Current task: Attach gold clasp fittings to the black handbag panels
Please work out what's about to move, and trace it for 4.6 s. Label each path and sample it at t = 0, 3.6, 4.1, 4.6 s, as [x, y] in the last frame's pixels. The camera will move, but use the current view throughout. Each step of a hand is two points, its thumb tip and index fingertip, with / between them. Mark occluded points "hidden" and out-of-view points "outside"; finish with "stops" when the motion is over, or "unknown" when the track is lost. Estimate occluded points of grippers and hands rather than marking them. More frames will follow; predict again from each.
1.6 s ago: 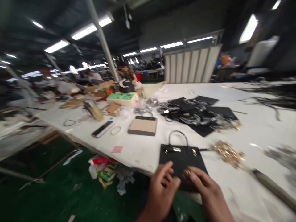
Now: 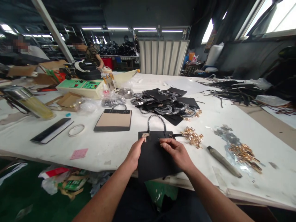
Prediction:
black handbag panel with handle: [157, 157] [164, 164] stops
gold twist clasp: [161, 144] [169, 144] [166, 146] [165, 148]
left hand: [145, 136]/[151, 140] [148, 145]/[153, 143] stops
right hand: [164, 144]/[162, 143] [170, 148]/[168, 147] [167, 149]/[165, 148] [166, 150]/[163, 150]

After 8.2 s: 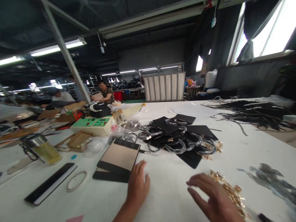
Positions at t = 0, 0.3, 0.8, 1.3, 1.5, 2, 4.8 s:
black handbag panel with handle: hidden [168, 130] [165, 135] outside outside outside outside
left hand: [144, 174]/[146, 163] [162, 190]/[165, 182] [160, 183]/[161, 174] outside/[168, 213] outside [170, 198]/[161, 187] unknown
right hand: [188, 189]/[185, 186] [159, 140]/[157, 132] [169, 127]/[169, 129] [240, 186]/[217, 186] [208, 199]/[188, 200] [248, 212]/[243, 202] unknown

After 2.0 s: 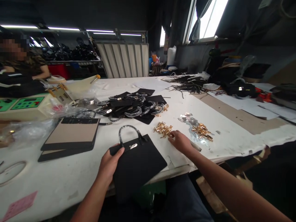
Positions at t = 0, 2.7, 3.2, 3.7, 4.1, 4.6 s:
black handbag panel with handle: [137, 165] [132, 162] [132, 162] [138, 172] [134, 167] [134, 167]
gold twist clasp: [170, 136] hidden [141, 166] [143, 159] [142, 152] [134, 150]

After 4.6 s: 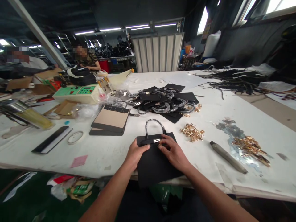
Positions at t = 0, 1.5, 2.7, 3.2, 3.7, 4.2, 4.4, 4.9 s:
black handbag panel with handle: [157, 160] [163, 163] [164, 164] [164, 166] [164, 165] [162, 166] [165, 162] [165, 159]
left hand: [150, 146]/[146, 139] [146, 143]/[154, 144] stops
right hand: [161, 147]/[159, 144] [163, 144]/[159, 144] [164, 145]/[160, 144] [163, 148]/[160, 146] [161, 146]/[159, 148] [168, 148]/[165, 141] [192, 141]/[190, 138] [237, 133]/[233, 131]

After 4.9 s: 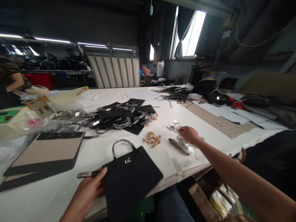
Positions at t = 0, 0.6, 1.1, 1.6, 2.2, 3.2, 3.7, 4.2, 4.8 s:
black handbag panel with handle: [130, 179] [135, 174] [133, 183] [135, 182] [136, 180] [130, 177] [128, 170] [141, 173] [139, 176]
gold twist clasp: [128, 160] [132, 156] hidden hidden hidden hidden [119, 161] [127, 172] [124, 173]
gold strap loop fitting: hidden [194, 143] [124, 167] [119, 169] [115, 171] [112, 169] [110, 178] [126, 193] [125, 195]
gold strap loop fitting: hidden hidden hidden hidden hidden hidden [197, 141] [171, 149] [123, 164]
left hand: [110, 170]/[110, 168] [116, 164]/[114, 165] [113, 169]/[113, 170] [112, 171]/[112, 171] [112, 171]/[114, 167] [110, 167]/[109, 165] [101, 189]/[98, 188] [111, 173]/[109, 168] [125, 146]/[127, 148]
right hand: [180, 133]/[178, 132] [194, 142]/[196, 144] [126, 167]/[129, 166] [118, 171]/[121, 171] [117, 174]/[117, 173] [121, 169]/[119, 164] [198, 145]/[197, 143] unknown

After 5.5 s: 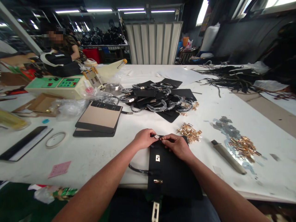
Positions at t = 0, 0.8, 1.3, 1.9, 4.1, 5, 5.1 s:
black handbag panel with handle: [172, 168] [173, 168] [171, 167] [168, 155] [168, 176] [174, 171] [174, 170]
gold twist clasp: [158, 158] [158, 158] [156, 158] [157, 164] [154, 170] [159, 166] [158, 165]
gold strap loop fitting: [158, 181] [159, 182] [156, 182] hidden [156, 198] [161, 190] [161, 190]
gold strap loop fitting: [161, 139] [158, 140] [156, 140] hidden hidden [156, 144] [156, 143]
left hand: [158, 138]/[156, 138] [160, 136]/[157, 135] [155, 142]/[157, 135] [155, 150]/[157, 141] [137, 139]/[130, 145] [155, 145]/[149, 144] [156, 145]/[149, 144]
right hand: [163, 141]/[162, 141] [161, 142]/[158, 142] [161, 142]/[158, 143] [161, 149]/[156, 147] unknown

